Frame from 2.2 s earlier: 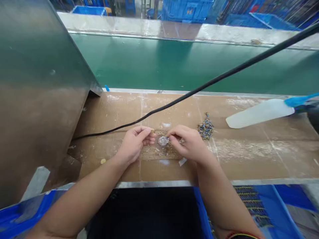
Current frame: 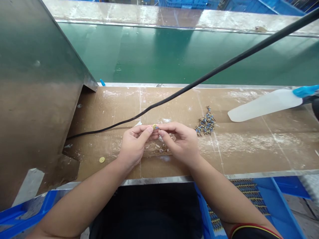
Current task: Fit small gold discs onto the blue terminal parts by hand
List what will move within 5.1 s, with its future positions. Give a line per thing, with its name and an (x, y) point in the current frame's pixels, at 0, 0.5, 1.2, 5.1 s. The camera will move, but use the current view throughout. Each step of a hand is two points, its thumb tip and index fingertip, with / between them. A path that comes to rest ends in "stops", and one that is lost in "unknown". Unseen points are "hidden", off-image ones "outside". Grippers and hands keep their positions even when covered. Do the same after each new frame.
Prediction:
right hand: (161, 131)/(157, 129) (161, 131)/(156, 132) (161, 133)/(158, 136) (200, 102)/(196, 103)

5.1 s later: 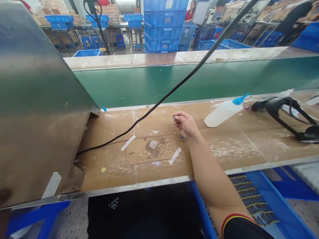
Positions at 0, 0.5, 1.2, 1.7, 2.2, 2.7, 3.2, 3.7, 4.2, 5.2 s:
small blue and gold terminal part: (174, 119) (164, 129) (157, 134) (156, 137) (153, 142) (153, 142) (153, 137) (146, 135) stops
right hand: (174, 116)/(174, 117) (164, 128)/(163, 128) (159, 134)/(157, 136) (160, 137)/(156, 139) (157, 141)/(155, 144) (158, 141)/(155, 144) (157, 137)/(154, 139) (150, 136)/(148, 137) (150, 136)/(147, 138) (149, 137)/(148, 135)

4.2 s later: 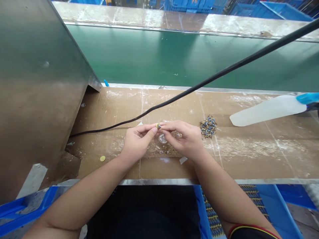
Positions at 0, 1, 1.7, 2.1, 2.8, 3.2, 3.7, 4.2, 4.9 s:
small blue and gold terminal part: (159, 127) (160, 127) (161, 128) (161, 130) (162, 131) (165, 132) hidden hidden (163, 129)
small gold disc: (159, 125) (156, 125) (156, 126) (156, 128) (158, 129) (163, 132) (163, 132) (165, 132) (158, 126)
left hand: (161, 128)/(160, 125) (158, 126)/(156, 126) (161, 130)/(156, 132) (164, 131)/(160, 126) (164, 132)/(162, 125) (165, 134)/(166, 129) (166, 133)/(167, 129) (167, 134)/(170, 130) (165, 128)/(159, 122)
right hand: (165, 130)/(160, 131) (164, 130)/(163, 128) (167, 130)/(165, 132) (167, 132)/(165, 133) (191, 131)/(185, 126) (187, 119)/(185, 117) (189, 118)/(184, 115) (188, 117)/(185, 115) (176, 128)/(176, 125)

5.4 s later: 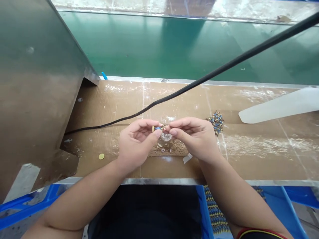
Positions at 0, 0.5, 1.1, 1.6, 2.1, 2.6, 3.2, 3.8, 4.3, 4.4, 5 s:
small gold disc: (153, 129) (156, 133) (157, 135) (157, 136) (157, 135) (157, 135) (157, 134) (153, 132) stops
left hand: (163, 130)/(160, 124) (166, 137)/(164, 131) (166, 139)/(165, 132) (165, 138)/(166, 133) (166, 138)/(166, 133) (166, 138)/(166, 133) (166, 138)/(165, 133) (164, 134)/(161, 128) (164, 136)/(161, 129) (163, 135)/(161, 129) (164, 135)/(159, 131)
right hand: (167, 131)/(170, 126) (164, 136)/(168, 130) (164, 135)/(167, 130) (163, 134)/(166, 131) (165, 134)/(165, 131) (163, 137)/(167, 132) (164, 138)/(168, 133) (184, 132)/(184, 126) (182, 133)/(183, 129) (182, 133)/(183, 129) (179, 133)/(180, 130)

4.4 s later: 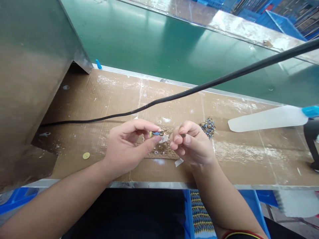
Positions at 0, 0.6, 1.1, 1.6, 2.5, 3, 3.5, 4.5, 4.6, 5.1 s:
small blue and gold terminal part: (157, 133) (156, 134) (155, 135) (158, 137) (157, 132) (157, 132) (157, 137) (158, 151) stops
small gold disc: (151, 134) (149, 135) (149, 134) (150, 136) (149, 135) (149, 134) (149, 137) (151, 148) stops
left hand: (162, 138)/(161, 131) (163, 138)/(157, 133) (162, 138)/(158, 133) (163, 142)/(158, 137) (162, 134)/(149, 135) (161, 134)/(149, 133) (164, 140)/(153, 128) (164, 156)/(162, 139) stops
right hand: (184, 138)/(185, 133) (180, 137)/(181, 134) (174, 139)/(173, 135) (173, 141)/(172, 137) (160, 136)/(161, 132) (161, 135)/(159, 131) (160, 140)/(160, 136) (161, 156)/(162, 144) stops

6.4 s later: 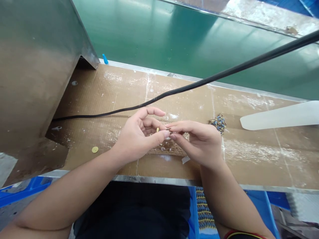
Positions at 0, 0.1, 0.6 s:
left hand: (173, 134)/(164, 117) (174, 134)/(164, 117) (176, 136)/(165, 110)
right hand: (170, 134)/(168, 132) (170, 134)/(168, 132) (168, 132)/(171, 120)

